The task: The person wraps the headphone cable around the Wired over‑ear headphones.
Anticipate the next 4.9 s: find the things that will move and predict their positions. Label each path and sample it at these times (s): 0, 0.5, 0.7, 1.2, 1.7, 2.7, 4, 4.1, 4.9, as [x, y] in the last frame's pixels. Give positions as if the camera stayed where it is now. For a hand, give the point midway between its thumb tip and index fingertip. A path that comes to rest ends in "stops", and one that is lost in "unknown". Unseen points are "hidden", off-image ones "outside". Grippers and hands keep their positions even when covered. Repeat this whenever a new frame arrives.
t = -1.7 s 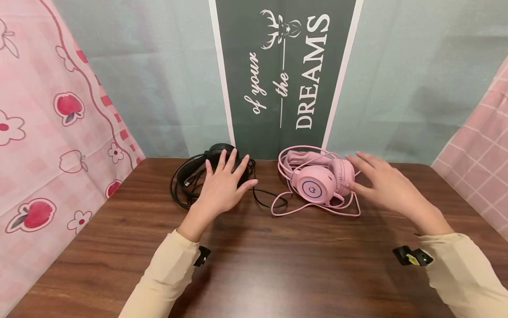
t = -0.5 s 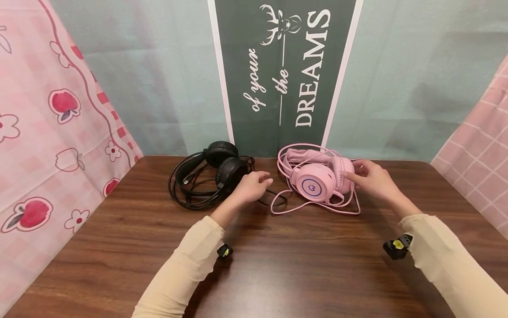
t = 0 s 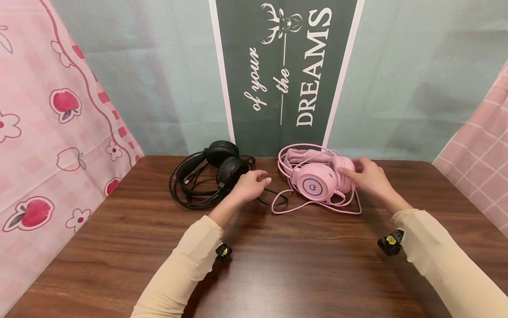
pink wired over-ear headphones: [315, 175] [314, 175] [312, 177] [306, 184] [304, 186] [303, 189] [302, 193] stops
left hand: [274, 177] [269, 174] [267, 173] [268, 175] [267, 175] [272, 178] [264, 184] [265, 184] [260, 186]
right hand: [353, 165] [351, 166] [349, 167] [340, 172] [338, 175] [338, 179] [342, 183] [343, 182] [348, 180]

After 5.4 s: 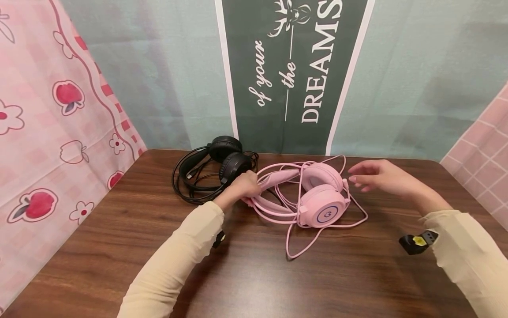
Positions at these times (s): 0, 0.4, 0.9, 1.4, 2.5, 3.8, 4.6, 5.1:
pink wired over-ear headphones: [303, 193] [303, 193] [303, 191] [300, 178] [296, 174] [281, 169] [301, 185] [298, 188]
left hand: [261, 188] [259, 187] [258, 190] [256, 178] [250, 164] [233, 152] [254, 158] [252, 158]
right hand: [358, 178] [359, 176] [361, 176] [365, 173] [365, 167] [357, 171] [344, 157] [342, 168]

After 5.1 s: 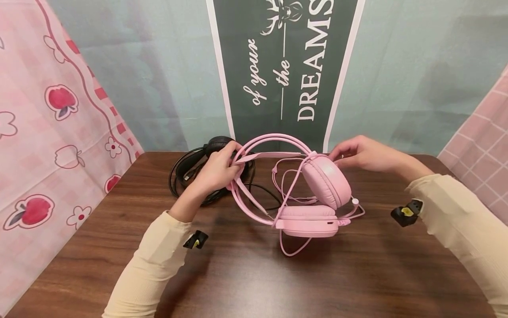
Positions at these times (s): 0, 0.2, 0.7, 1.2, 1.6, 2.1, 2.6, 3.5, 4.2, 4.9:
pink wired over-ear headphones: [293, 187] [288, 184] [277, 178] [266, 174] [274, 178] [265, 158] [256, 145] [248, 141] stops
left hand: [247, 158] [242, 159] [231, 159] [217, 162] [226, 167] [220, 164] [212, 159] [205, 159] stops
right hand: [337, 165] [342, 159] [358, 168] [365, 158] [356, 154] [348, 171] [352, 177] [349, 189] [359, 186] [369, 179]

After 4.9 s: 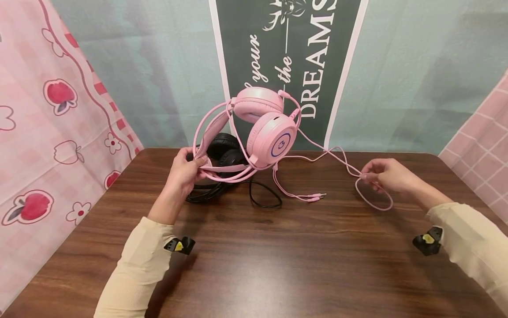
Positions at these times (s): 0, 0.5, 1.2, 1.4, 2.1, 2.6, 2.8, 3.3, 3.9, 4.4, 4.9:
pink wired over-ear headphones: [250, 134] [249, 135] [259, 143] [265, 150] [276, 156] [284, 164] [286, 169] [287, 185] [287, 183] [287, 185] [290, 189]
left hand: [207, 155] [206, 156] [217, 159] [221, 160] [231, 159] [240, 160] [242, 162] [242, 170] [243, 172] [242, 173] [246, 175]
right hand: [371, 177] [374, 176] [345, 186] [339, 189] [332, 177] [323, 169] [325, 163] [340, 148] [354, 149] [355, 144] [350, 144]

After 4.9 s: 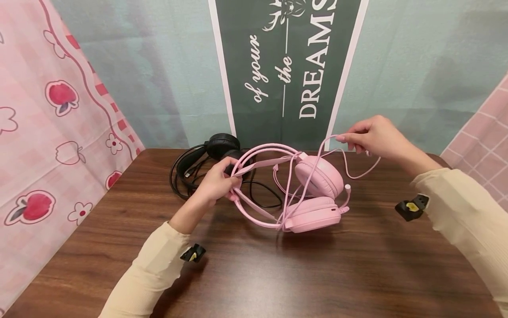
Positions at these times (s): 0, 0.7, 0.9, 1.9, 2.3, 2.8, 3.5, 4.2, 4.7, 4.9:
pink wired over-ear headphones: [290, 189] [300, 195] [300, 192] [287, 168] [275, 157] [268, 146] [257, 139] [259, 136] [256, 127] [257, 130]
left hand: [246, 175] [254, 178] [252, 178] [240, 171] [228, 167] [223, 165] [213, 164] [218, 166] [221, 165] [222, 163]
right hand: [350, 144] [338, 146] [338, 150] [355, 159] [363, 164] [368, 163] [376, 162] [368, 170] [358, 179] [353, 183]

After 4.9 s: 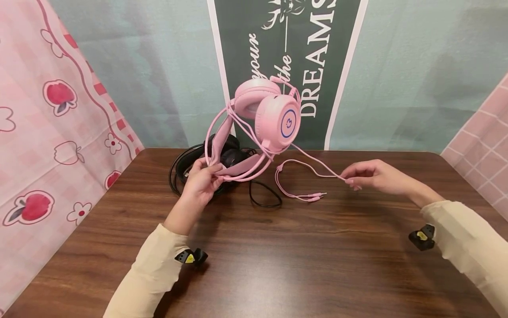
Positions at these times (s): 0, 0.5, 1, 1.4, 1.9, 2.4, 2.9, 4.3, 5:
pink wired over-ear headphones: [256, 130] [260, 128] [266, 138] [272, 144] [283, 152] [286, 163] [287, 168] [288, 176] [291, 179]
left hand: [221, 162] [229, 162] [233, 164] [237, 165] [244, 168] [248, 170] [246, 173] [243, 179] [246, 181]
right hand: [353, 182] [340, 196] [325, 207] [319, 206] [319, 183] [317, 176] [325, 179] [364, 144] [369, 144]

